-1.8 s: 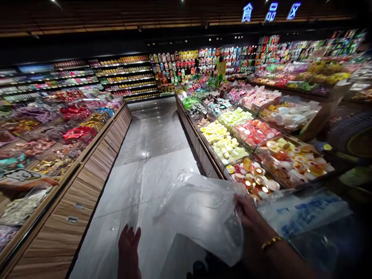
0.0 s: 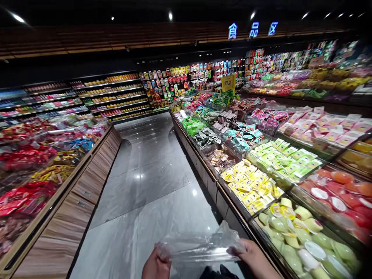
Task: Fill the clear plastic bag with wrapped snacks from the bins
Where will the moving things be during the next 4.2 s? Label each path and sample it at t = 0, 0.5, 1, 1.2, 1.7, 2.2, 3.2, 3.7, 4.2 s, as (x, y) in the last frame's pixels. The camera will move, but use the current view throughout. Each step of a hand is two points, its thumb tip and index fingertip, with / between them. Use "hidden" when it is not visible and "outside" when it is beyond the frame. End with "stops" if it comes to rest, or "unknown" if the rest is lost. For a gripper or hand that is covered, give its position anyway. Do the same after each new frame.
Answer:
clear plastic bag: (201, 247) (200, 206) (197, 158) (191, 150) (180, 133) (177, 123) (183, 121) (193, 108) (196, 112)
white and black snack packet: hidden hidden hidden hidden hidden (205, 128) (185, 123) (196, 112) (195, 113)
right hand: (228, 248)/(230, 255) (215, 203)/(207, 190) (211, 153)/(207, 153) (204, 145)/(203, 144) (205, 130)/(205, 132) (205, 129)/(209, 128) (188, 123)/(185, 123) (197, 111)/(196, 112) (201, 128)/(202, 128)

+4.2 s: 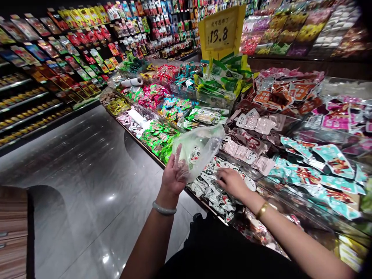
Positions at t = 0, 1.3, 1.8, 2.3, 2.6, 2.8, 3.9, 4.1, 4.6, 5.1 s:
clear plastic bag: (196, 152) (200, 156) (208, 154) (210, 154) (206, 151) (201, 150) (202, 147) (201, 148) (201, 148) (208, 145)
white and black snack packet: (220, 178) (197, 155) (199, 159) (199, 159) hidden hidden hidden hidden hidden hidden
white and black snack packet: hidden hidden (225, 181) (246, 165) (210, 150) (201, 157) (201, 151) (201, 152) hidden hidden
white and black snack packet: hidden hidden hidden hidden hidden hidden (251, 165) (223, 143) (201, 151) (207, 148)
left hand: (174, 154)/(181, 146) (185, 157)/(192, 149) (188, 153)/(195, 146) (190, 151)/(196, 144) (190, 149)/(198, 144) (187, 146)/(194, 142) (188, 140)/(195, 136) (189, 142)/(197, 138) (190, 140)/(197, 137) (196, 136)/(203, 132)
right hand: (217, 180)/(216, 177) (219, 149)/(214, 143) (227, 183)/(223, 176) (255, 169)/(251, 168) (219, 154)/(214, 154) (208, 154)/(202, 149) (255, 165)/(247, 157) (230, 145)/(220, 142) (242, 149)/(239, 150) (242, 129)/(248, 117)

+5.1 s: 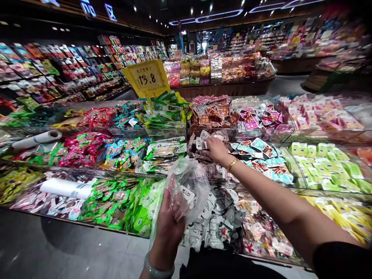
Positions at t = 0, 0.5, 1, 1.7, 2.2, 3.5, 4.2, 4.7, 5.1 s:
pale pink snack packet: (202, 142) (207, 135) (185, 189) hidden hidden hidden hidden hidden hidden
pale pink snack packet: hidden hidden (212, 141) (214, 139) hidden (187, 188) hidden hidden hidden
pale pink snack packet: hidden hidden hidden hidden hidden (220, 141) (196, 180) (181, 198) (184, 196)
right hand: (205, 152)/(204, 140) (213, 135)/(207, 130) (185, 189)/(183, 188) (218, 139)/(224, 140) unknown

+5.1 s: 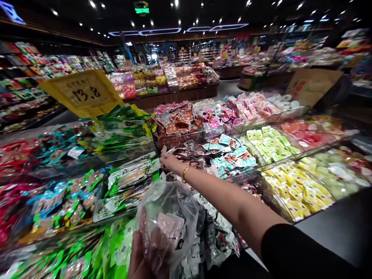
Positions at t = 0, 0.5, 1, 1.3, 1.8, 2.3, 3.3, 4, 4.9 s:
clear plastic bag: (169, 225) (170, 224) (172, 225) (164, 231) (159, 214) (197, 202) (211, 180) (212, 188) (209, 190)
pale pink snack packet: (164, 156) (186, 163) (180, 223) (174, 244) (177, 229) (200, 208) hidden hidden hidden
turquoise snack packet: hidden hidden hidden hidden hidden (232, 163) (226, 170) (210, 194) hidden
turquoise snack packet: hidden hidden hidden hidden hidden hidden hidden (213, 145) (216, 181)
left hand: (144, 229)/(147, 214) (147, 223)/(152, 207) (152, 225)/(158, 207) (140, 231)/(148, 210) (131, 201)/(141, 179) (163, 183)/(170, 168) (190, 170)/(201, 182) (190, 177)/(197, 165) (189, 176)/(196, 166)
right hand: (160, 159)/(157, 158) (198, 166)/(189, 160) (191, 228)/(178, 225) (191, 234)/(187, 232) (188, 195)/(192, 198) (238, 162)/(238, 167) (241, 153)/(235, 155) (217, 149)/(216, 144) (224, 172)/(219, 176)

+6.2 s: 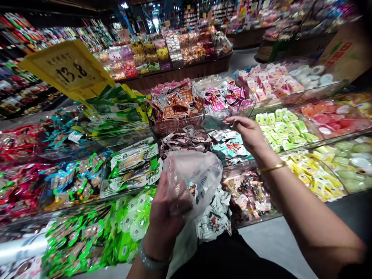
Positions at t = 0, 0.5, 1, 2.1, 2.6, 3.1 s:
clear plastic bag: (192, 184) (198, 185) (198, 183) (170, 214) (134, 222) hidden
turquoise snack packet: (214, 123) (202, 182) (203, 178) hidden hidden hidden
turquoise snack packet: hidden hidden (237, 129) (185, 203) hidden hidden
left hand: (167, 174)/(176, 165) (175, 172)/(180, 159) (172, 170)/(178, 188) (137, 194)/(143, 176) unknown
right hand: (232, 124)/(226, 121) (212, 162)/(205, 158) (237, 133)/(237, 130) (198, 216)/(194, 217) (204, 202)/(199, 205) unknown

